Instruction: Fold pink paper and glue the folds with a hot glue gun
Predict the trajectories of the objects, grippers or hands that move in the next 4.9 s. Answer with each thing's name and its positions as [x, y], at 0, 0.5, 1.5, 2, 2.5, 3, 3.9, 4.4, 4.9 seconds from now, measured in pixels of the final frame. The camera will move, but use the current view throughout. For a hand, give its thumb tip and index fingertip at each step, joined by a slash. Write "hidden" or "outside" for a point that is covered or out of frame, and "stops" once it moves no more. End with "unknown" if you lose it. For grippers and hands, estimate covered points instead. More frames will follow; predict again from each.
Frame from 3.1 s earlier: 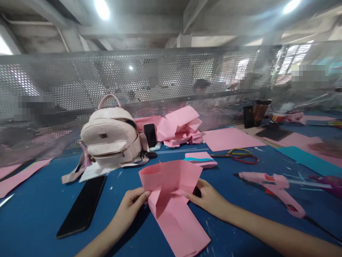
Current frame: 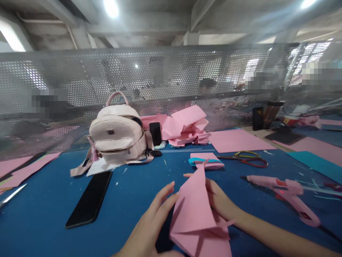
folded pink paper sheet: [199, 214] [183, 201] [179, 209] [176, 212] [182, 214] [182, 218] [178, 227] stops
left hand: outside/[179, 195] [162, 197]/[171, 196] [165, 198]/[171, 204] [174, 248]/[168, 186] [173, 225]/[177, 199] [171, 225]/[175, 200] [169, 214]/[176, 203] [167, 207]/[171, 207] [166, 206]/[169, 207]
right hand: [192, 183]/[183, 178] [201, 181]/[208, 181] [165, 198]/[163, 197] [170, 196]/[172, 196] [172, 203]/[156, 199] [174, 193]/[170, 201] [176, 202]/[177, 214] [179, 197]/[172, 213] [173, 207]/[172, 207]

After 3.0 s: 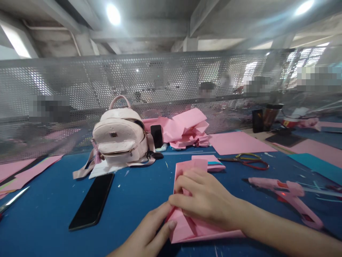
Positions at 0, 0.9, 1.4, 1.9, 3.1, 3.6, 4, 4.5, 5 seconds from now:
folded pink paper sheet: [186, 218] [182, 226] [184, 225] [183, 226] [184, 223] [185, 217] [180, 208] [189, 225] [189, 230]
left hand: [175, 225]/[178, 201] [173, 214]/[180, 203] [171, 207]/[175, 208] [169, 206]/[173, 208] [168, 207]/[172, 203] [170, 219]/[172, 183] [167, 212]/[161, 175] [167, 240]/[174, 183] outside/[176, 183]
right hand: [178, 193]/[174, 201] [180, 201]/[181, 213] [183, 197]/[176, 213] [177, 207]/[176, 208] [173, 199]/[172, 203] [177, 189]/[177, 196] [179, 189]/[177, 195] [176, 193]/[178, 197] [173, 204]/[175, 206]

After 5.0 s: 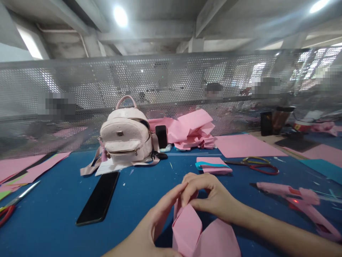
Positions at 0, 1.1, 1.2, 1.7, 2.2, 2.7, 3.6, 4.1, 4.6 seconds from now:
folded pink paper sheet: [199, 232] [182, 195] [182, 196] [186, 198] [183, 197] [181, 192] [171, 177] [172, 175] [168, 174]
left hand: outside/[185, 184] [153, 202]/[170, 193] [151, 209]/[173, 193] [164, 224]/[180, 201] [163, 214]/[175, 179] [157, 199]/[170, 180] [161, 194]/[158, 186] [154, 177]/[159, 168] [156, 185]/[163, 178]
right hand: [182, 205]/[184, 207] [202, 180]/[202, 183] [204, 178]/[204, 184] [206, 175]/[207, 185] [208, 178]/[206, 184] [205, 177]/[203, 180] [196, 169]/[192, 167] [194, 174]/[192, 174] [196, 171]/[188, 171]

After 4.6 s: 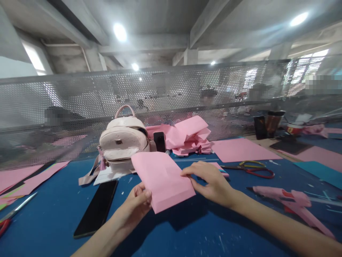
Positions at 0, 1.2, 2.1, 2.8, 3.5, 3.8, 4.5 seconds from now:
folded pink paper sheet: [164, 181] [188, 225] [189, 231] [186, 223] [188, 229] [183, 221] [189, 218]
left hand: [152, 191]/[160, 185] [169, 224]/[176, 228] [171, 229]/[179, 236] [169, 221]/[178, 227] [173, 220]/[174, 226] [171, 219]/[172, 227] [164, 216]/[177, 206]
right hand: [190, 176]/[183, 177] [201, 211]/[197, 217] [195, 210]/[187, 208] [199, 211]/[190, 209] [194, 209]/[190, 210] [193, 210]/[190, 210] [198, 204]/[192, 206]

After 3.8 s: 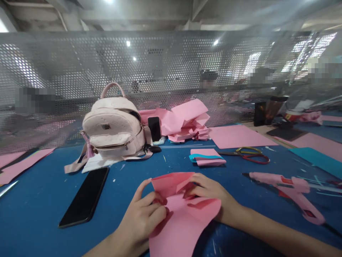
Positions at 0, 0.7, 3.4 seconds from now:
folded pink paper sheet: [179, 213] [186, 211] [192, 174]
left hand: [165, 211]/[166, 220] [157, 208]/[172, 200] [168, 213]/[148, 160]
right hand: [190, 201]/[187, 201] [196, 195]/[189, 197] [197, 203]/[185, 194]

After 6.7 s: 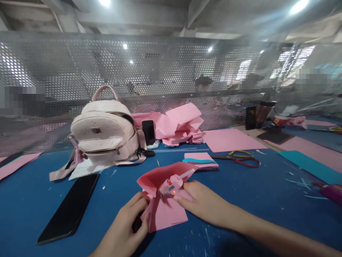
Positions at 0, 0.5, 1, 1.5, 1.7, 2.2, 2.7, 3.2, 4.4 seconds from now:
pink hot glue gun: [177, 188] [176, 186] [174, 187] [174, 187] [173, 187] [171, 189] [172, 187] [173, 190] [184, 194]
left hand: [151, 211]/[155, 219] [150, 213]/[154, 220] [148, 211]/[150, 222] [149, 211]/[149, 222] [148, 212]/[149, 221] [147, 209]/[149, 220] [148, 210]/[149, 220] [148, 210]/[148, 220] [146, 215]/[145, 218]

